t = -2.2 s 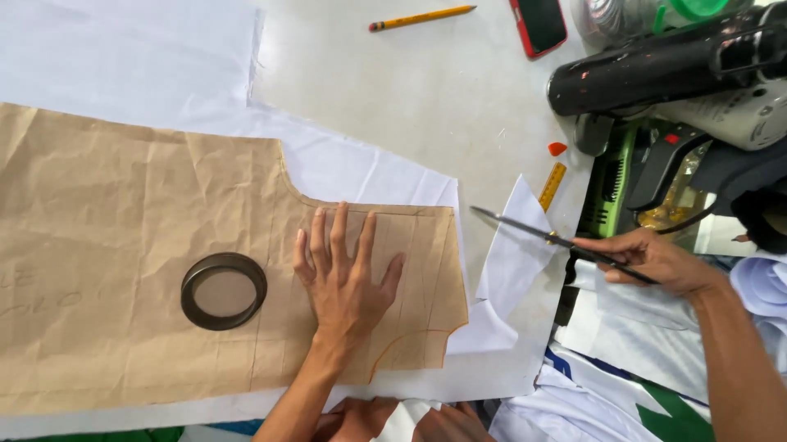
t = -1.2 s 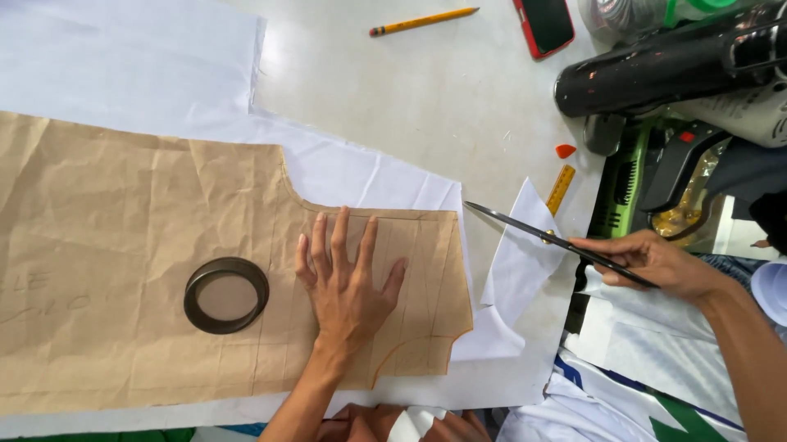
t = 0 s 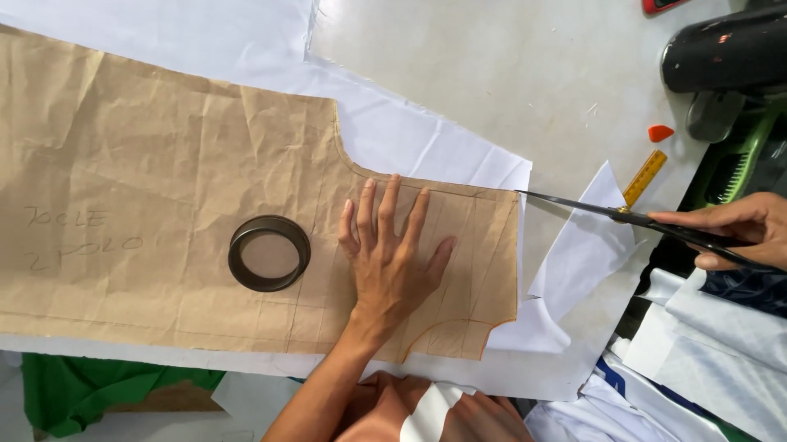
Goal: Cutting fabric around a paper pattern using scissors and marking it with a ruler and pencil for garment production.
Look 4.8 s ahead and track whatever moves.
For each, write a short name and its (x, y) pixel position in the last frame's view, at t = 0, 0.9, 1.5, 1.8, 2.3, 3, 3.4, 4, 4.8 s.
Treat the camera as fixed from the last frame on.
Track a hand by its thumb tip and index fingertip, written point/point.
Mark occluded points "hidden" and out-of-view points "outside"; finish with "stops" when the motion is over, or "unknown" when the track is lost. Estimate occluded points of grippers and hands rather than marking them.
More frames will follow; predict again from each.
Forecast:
black tailor's scissors: (628, 217) (625, 219) (621, 217) (616, 216) (610, 215) (604, 211) (594, 210) (584, 209) (564, 203)
right hand: (691, 262)/(656, 219) (689, 266)/(656, 217) (684, 267)/(651, 219) (681, 266)/(646, 217) (674, 265)/(639, 214) (668, 261)/(632, 211) (657, 259)/(621, 207) (649, 258)/(610, 209) (629, 256)/(592, 203)

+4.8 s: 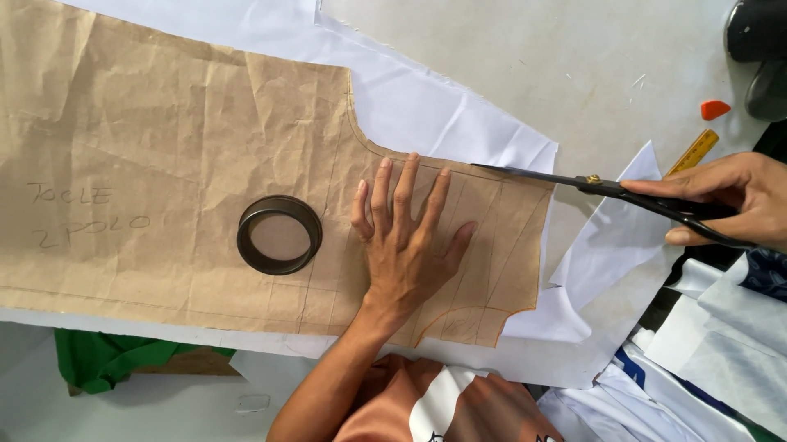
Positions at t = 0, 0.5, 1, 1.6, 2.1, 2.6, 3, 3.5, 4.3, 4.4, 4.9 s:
black tailor's scissors: (599, 185) (588, 184) (578, 186) (568, 185) (560, 184) (548, 184) (546, 181) (542, 183) (535, 182) (534, 184) (526, 184)
left hand: (473, 216)/(447, 172) (472, 217)/(434, 172) (472, 218)/(428, 179) (471, 219)/(433, 181) (471, 220)/(431, 187) (470, 221)/(429, 191) (416, 215)/(422, 188) (382, 175)/(352, 129) (392, 174)/(353, 127) stops
right hand: (669, 246)/(631, 186) (658, 245)/(622, 185) (647, 250)/(609, 187) (635, 249)/(599, 188) (624, 246)/(587, 184) (610, 248)/(576, 184) (606, 240)/(571, 179) (603, 246)/(568, 187) (588, 243)/(557, 183) (583, 247)/(555, 183) (572, 249)/(547, 185)

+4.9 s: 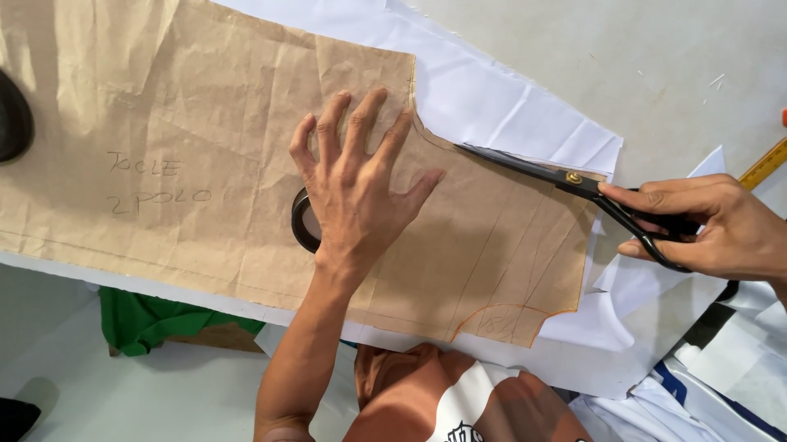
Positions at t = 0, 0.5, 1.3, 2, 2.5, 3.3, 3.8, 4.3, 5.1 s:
black tailor's scissors: (577, 182) (566, 181) (547, 182) (531, 200) (520, 203) (500, 210) (483, 216) (462, 220) (433, 219)
left hand: (445, 163)/(411, 112) (444, 161)/(412, 113) (445, 160)/(413, 111) (428, 166)/(413, 112) (405, 110)/(406, 126) (408, 112)/(405, 117) (403, 119)/(404, 104) (407, 120)/(410, 85) (408, 118)/(410, 82)
right hand: (622, 252)/(600, 184) (608, 254)/(590, 185) (585, 256)/(567, 189) (551, 277)/(548, 212) (534, 278)/(536, 215) (508, 283)/(514, 229) (478, 290)/(495, 233) (442, 292)/(474, 240) (399, 282)/(433, 241)

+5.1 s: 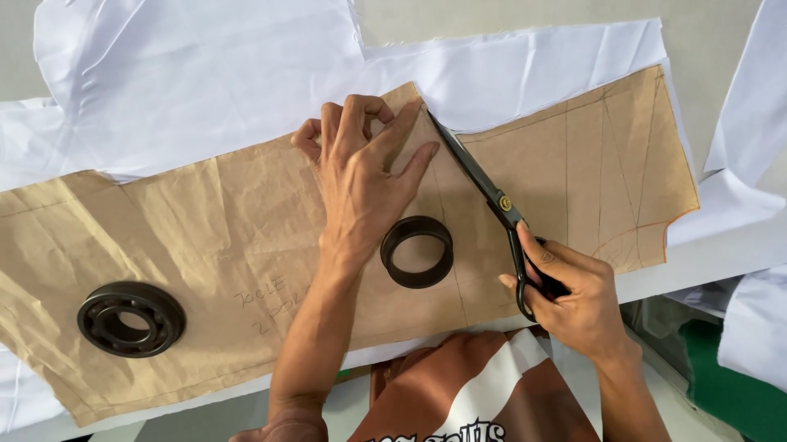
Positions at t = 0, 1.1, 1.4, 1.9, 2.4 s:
black tailor's scissors: (504, 206) (489, 199) (490, 197) (485, 191) (480, 184)
right hand: (504, 276)/(516, 227) (483, 272)/(499, 220) (487, 269)/(501, 217) (481, 266)/(498, 211) (475, 261)/(494, 204)

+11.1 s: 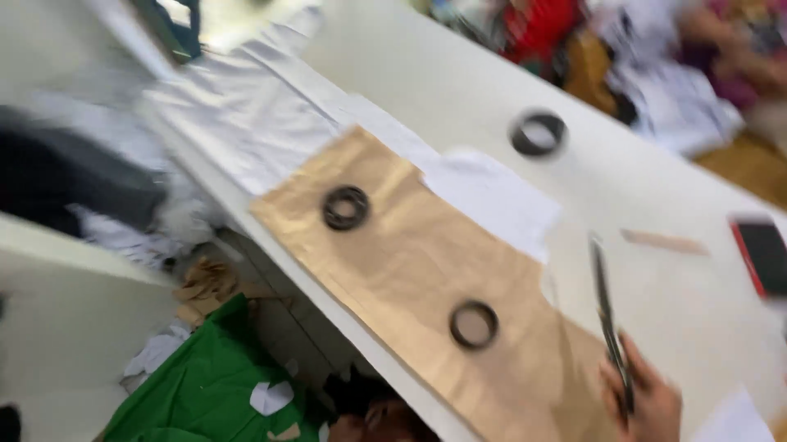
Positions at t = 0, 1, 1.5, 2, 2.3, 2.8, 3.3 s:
black tailor's scissors: (610, 329) (621, 326) (607, 309) (606, 307) (606, 308) (596, 303) (583, 294)
left hand: (367, 427)/(369, 424) (337, 336)/(321, 336) (343, 326)/(331, 312) (342, 330)/(329, 319) (341, 332)/(327, 325) (347, 323)/(336, 309) (345, 327)/(333, 314)
right hand: (610, 367)/(626, 338) (668, 362)/(631, 333) (652, 341)/(622, 318) (654, 341)/(626, 314) (654, 340)/(625, 316) (640, 338)/(614, 312) (626, 327)/(601, 302)

